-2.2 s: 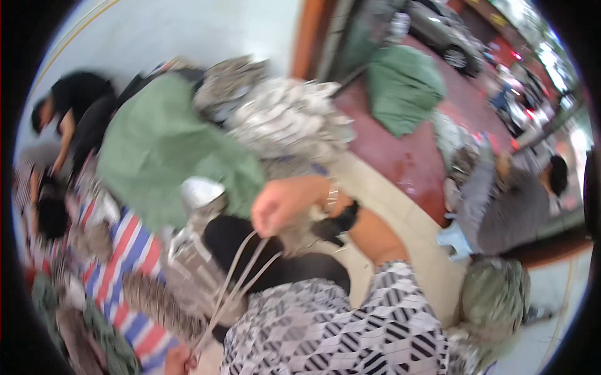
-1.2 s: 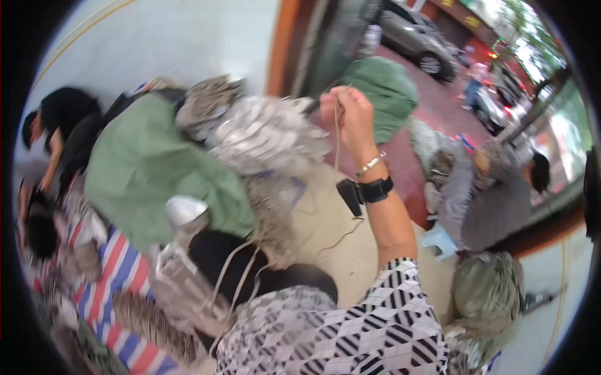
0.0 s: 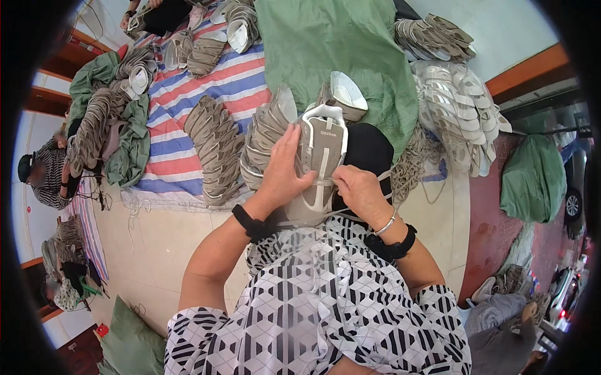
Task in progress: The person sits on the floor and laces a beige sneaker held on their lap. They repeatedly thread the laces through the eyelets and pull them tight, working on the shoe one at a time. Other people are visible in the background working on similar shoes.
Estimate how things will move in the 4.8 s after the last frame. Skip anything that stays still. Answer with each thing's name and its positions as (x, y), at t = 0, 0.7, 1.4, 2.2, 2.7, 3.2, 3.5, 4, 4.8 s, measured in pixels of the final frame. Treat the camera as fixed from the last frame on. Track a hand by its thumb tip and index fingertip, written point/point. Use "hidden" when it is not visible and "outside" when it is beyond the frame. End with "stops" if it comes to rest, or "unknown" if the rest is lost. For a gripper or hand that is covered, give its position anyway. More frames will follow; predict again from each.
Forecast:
beige shoelace: (331, 183) (326, 181) (322, 182) (337, 187) (347, 204) (313, 170) (322, 174) (318, 178) (315, 181)
left hand: (310, 173)/(296, 126) (312, 176)/(297, 130) (305, 185)/(312, 178) (312, 187)/(309, 196) (61, 206)/(62, 202) (66, 257)/(66, 258) (278, 230)/(268, 207) (249, 216)/(247, 202) (287, 179)/(293, 182)
right hand: (336, 181)/(338, 179) (328, 182)/(328, 180) (327, 183)/(326, 182) (358, 191)/(358, 198) (543, 184)/(544, 165) unknown

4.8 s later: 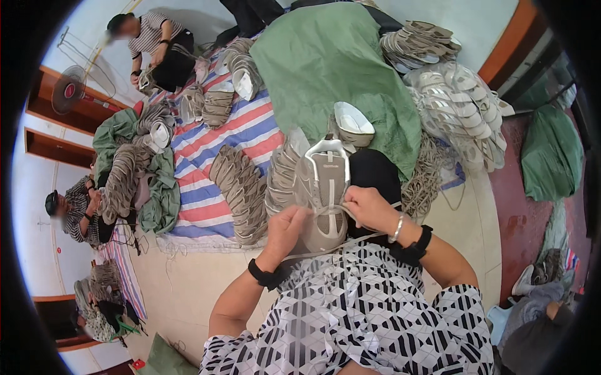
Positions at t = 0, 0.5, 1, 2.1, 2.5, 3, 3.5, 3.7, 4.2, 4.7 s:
left hand: (303, 212)/(310, 214) (314, 225)/(315, 230) (311, 215)/(315, 224) (313, 213)/(315, 224) (314, 213)/(315, 224) (318, 212)/(314, 216) (313, 208)/(319, 199) (313, 213)/(316, 202) (313, 211)/(310, 204) (318, 208)/(312, 200)

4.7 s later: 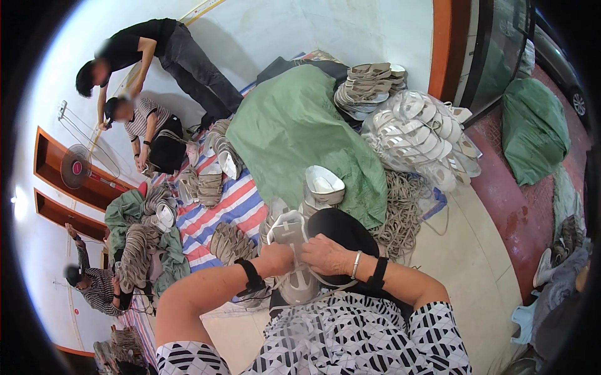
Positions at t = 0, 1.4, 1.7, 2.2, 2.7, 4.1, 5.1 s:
beige shoelace: (305, 269) (315, 271) (304, 262) (289, 262) (326, 274) (295, 262) (249, 201)
left hand: (291, 268)/(286, 262) (312, 255)/(309, 252) (297, 242)/(299, 245) (168, 239)/(172, 236) (212, 274)/(212, 273) (268, 263)/(268, 253) (179, 125)/(202, 118)
right hand: (313, 266)/(311, 261) (321, 263)/(320, 262) (314, 263)/(312, 258) (450, 168)/(446, 165) (453, 248)/(452, 252) (319, 237)/(317, 242) (194, 106)/(196, 110)

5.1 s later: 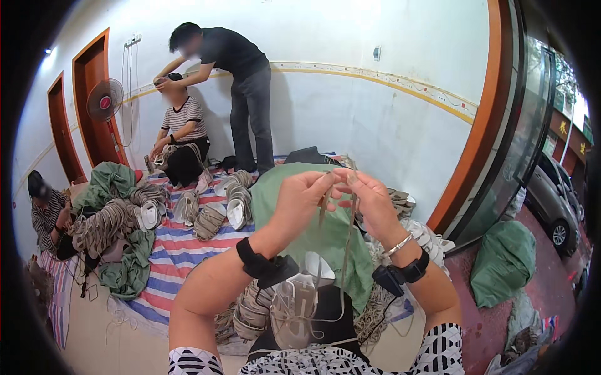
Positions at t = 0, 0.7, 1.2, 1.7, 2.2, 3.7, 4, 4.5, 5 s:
beige sneaker upper: (294, 309) (294, 309) (294, 309) (289, 312) (296, 315) (296, 319) (295, 319) (296, 319) (291, 323)
beige shoelace: (346, 248) (341, 245) (334, 268) (309, 304) (305, 308) (307, 314) (311, 319) (328, 282) (317, 292)
left hand: (329, 176)/(338, 181) (335, 174)/(340, 181) (319, 275)/(318, 291) (312, 305)/(310, 316) (288, 305)/(294, 297) (287, 328)/(288, 314) (290, 330)/(288, 315) (297, 337)/(288, 313) (290, 315)/(290, 304)
right hand: (351, 174)/(334, 173) (336, 145)/(322, 147) unknown

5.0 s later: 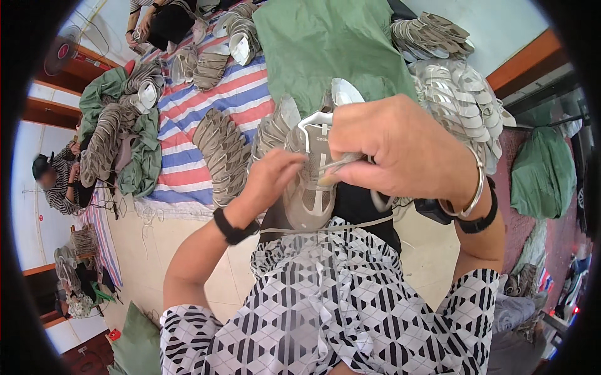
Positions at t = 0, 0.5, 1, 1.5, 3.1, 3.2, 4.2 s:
beige sneaker upper: (312, 176) (306, 193) (311, 175) (311, 175) (317, 171) (317, 172) (309, 171)
beige shoelace: (333, 169) (332, 196) (316, 174) (317, 182) (320, 181) (320, 181) (312, 180)
left hand: (303, 179)/(302, 162) (340, 177)/(348, 167) (159, 156)/(162, 147) (137, 170)/(139, 166) (297, 178)/(297, 179) (298, 177)/(297, 179) (296, 176)/(298, 166)
right hand: (336, 167)/(355, 152) (331, 181)/(365, 160) (466, 170)/(463, 173) (451, 199)/(453, 199) (344, 183)/(346, 183) (344, 183)/(346, 183) (335, 185)/(334, 179)

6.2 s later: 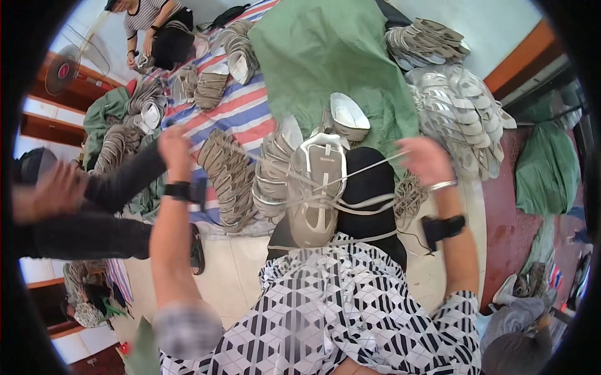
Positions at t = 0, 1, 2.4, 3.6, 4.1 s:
beige shoelace: (321, 190) (341, 185) (336, 197) (313, 191) (307, 190)
left hand: (179, 128)/(183, 127) (314, 201)/(311, 195) (294, 190)/(289, 186) (236, 155)/(234, 150) (211, 163)/(208, 158)
right hand: (409, 156)/(403, 153) (374, 157)/(369, 164) (410, 124)/(399, 127) (346, 192)/(350, 192) (343, 194)/(352, 190)

